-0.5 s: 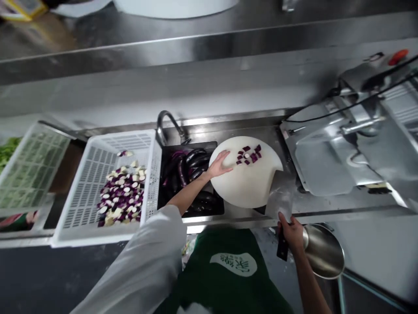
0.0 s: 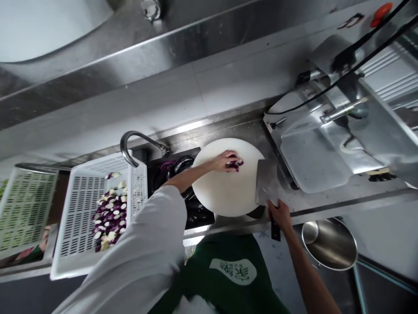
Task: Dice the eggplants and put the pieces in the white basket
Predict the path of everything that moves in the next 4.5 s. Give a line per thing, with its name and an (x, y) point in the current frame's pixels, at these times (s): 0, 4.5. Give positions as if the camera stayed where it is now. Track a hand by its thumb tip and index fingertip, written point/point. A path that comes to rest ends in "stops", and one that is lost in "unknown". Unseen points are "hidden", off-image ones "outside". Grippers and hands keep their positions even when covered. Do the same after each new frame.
steel cleaver: (268, 189) (246, 192)
left hand: (236, 171)/(242, 160) (194, 174)/(196, 172)
right hand: (266, 200)/(271, 207) (251, 205)/(259, 209)

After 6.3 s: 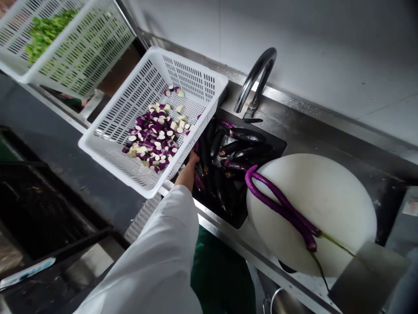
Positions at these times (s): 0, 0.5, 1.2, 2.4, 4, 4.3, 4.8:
steel cleaver: hidden hidden (359, 283) hidden (371, 293) outside (387, 313)
stemless purple eggplant: hidden (220, 153) (316, 172) (308, 201) (308, 201) (308, 201) (302, 197)
curved purple eggplant: hidden hidden hidden (229, 125) (322, 180) (303, 176) (309, 176)

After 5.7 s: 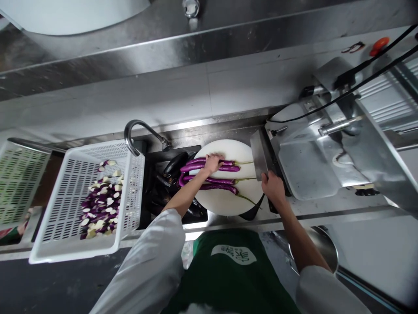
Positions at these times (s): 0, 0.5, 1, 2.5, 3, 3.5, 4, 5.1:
steel cleaver: (260, 158) (246, 146) (241, 144) (240, 151) (242, 157) stops
long purple eggplant: (214, 186) (214, 186) (214, 186) (214, 186) (214, 186) (214, 186) (214, 186) (204, 193)
long purple eggplant: (214, 181) (214, 181) (214, 181) (214, 181) (207, 181) (211, 184) (210, 184) (203, 182)
curved purple eggplant: (210, 160) (218, 164) (218, 164) (204, 163) (202, 157) stops
left hand: (223, 162)/(224, 160) (233, 164)/(233, 161) (232, 164)/(235, 162) (224, 164)/(223, 156) (227, 183)/(226, 181) (233, 181)/(234, 177) (237, 181)/(235, 178) (236, 187)/(238, 186)
right hand: (263, 175)/(265, 178) (251, 160)/(252, 162) (245, 159)/(246, 159) (245, 164)/(247, 166) (246, 178)/(247, 181) (246, 177)/(248, 180) (243, 179)/(245, 182) (243, 177)/(244, 179)

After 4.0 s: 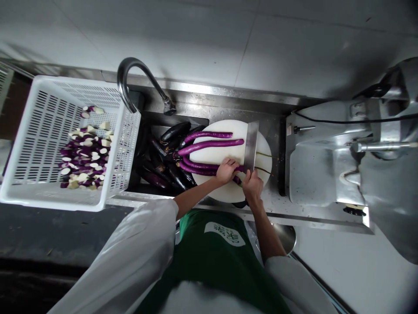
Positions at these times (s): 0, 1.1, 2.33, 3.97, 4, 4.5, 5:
steel cleaver: (251, 148) (252, 147) (247, 156) (320, 211) (322, 210) (279, 186) (266, 183)
long purple eggplant: (206, 173) (203, 175) (203, 184) (208, 178) stops
bunch of green eggplant stems: hidden hidden (260, 166) (262, 176) (261, 176) (155, 225) (150, 233)
left hand: (240, 171)/(239, 167) (237, 177)/(239, 176) (233, 180)/(236, 175) (252, 180)/(256, 178) (251, 180)/(255, 178) (157, 226)/(160, 217) (134, 220)/(134, 216)
right hand: (249, 172)/(249, 174) (248, 169)/(248, 171) (242, 178)/(242, 179) (296, 226)/(292, 219) (297, 227)/(293, 218) (266, 208)/(267, 204) (265, 200)/(270, 199)

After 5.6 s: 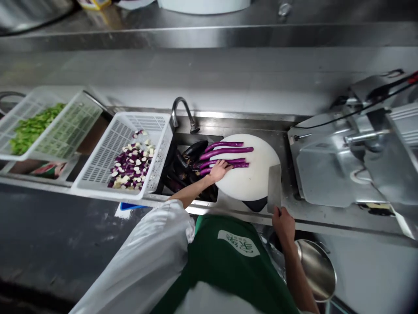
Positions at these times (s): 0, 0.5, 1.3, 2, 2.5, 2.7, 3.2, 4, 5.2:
steel cleaver: (274, 190) (274, 173) (282, 177) (265, 164) (267, 166) (265, 166) (259, 164) (273, 165) (260, 151)
long purple eggplant: (225, 167) (230, 159) (237, 170) (235, 169) (240, 169) (240, 169) (233, 174) (241, 172) (238, 174)
long purple eggplant: (225, 162) (230, 156) (234, 165) (232, 165) (236, 164) (236, 164) (232, 166) (239, 168) (236, 169)
stemless purple eggplant: (227, 151) (231, 149) (241, 159) (234, 159) (236, 157) (236, 157) (232, 159) (239, 162) (237, 164)
curved purple eggplant: (224, 144) (226, 146) (230, 156) (229, 154) (229, 151) (229, 151) (229, 151) (237, 159) (236, 161)
left hand: (227, 170)/(233, 165) (234, 162)/(235, 146) (249, 170)/(249, 156) (253, 166)/(256, 160) (258, 160)/(257, 162) (212, 178)/(210, 181) (213, 163)/(214, 158) (247, 175)/(245, 157) (252, 171)/(251, 156)
right hand: (275, 209)/(276, 213) (277, 190)/(277, 192) (277, 183)/(278, 184) (269, 181)/(270, 183) (271, 181)/(271, 184) (271, 181)/(270, 184) (265, 182)/(266, 184) (277, 181)/(277, 184) (267, 168)/(267, 169)

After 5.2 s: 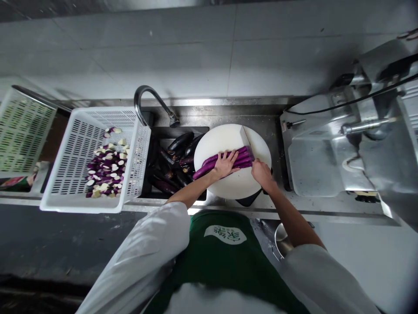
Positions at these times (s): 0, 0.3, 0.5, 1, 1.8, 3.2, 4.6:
steel cleaver: (248, 146) (252, 152) (252, 154) (247, 147) (243, 146) (233, 143) (224, 148)
long purple eggplant: (225, 170) (224, 170) (224, 170) (223, 171) (221, 172) (219, 174) (215, 174)
long purple eggplant: (224, 165) (224, 165) (223, 166) (221, 166) (220, 167) (218, 168) (214, 170)
stemless purple eggplant: (224, 160) (223, 160) (223, 161) (221, 160) (219, 162) (216, 163) (211, 165)
curved purple eggplant: (224, 154) (223, 154) (223, 156) (221, 154) (220, 157) (217, 155) (214, 158)
left hand: (240, 168)/(238, 151) (240, 168)/(238, 151) (240, 168)/(238, 152) (235, 173)/(232, 154) (233, 170)/(231, 157) (228, 175)/(227, 160) (225, 171)/(225, 161)
right hand: (255, 165)/(255, 165) (259, 168)/(261, 170) (259, 170)/(261, 173) (253, 163)/(255, 164) (249, 162)/(251, 163) (240, 163)/(242, 163) (232, 167)/(234, 167)

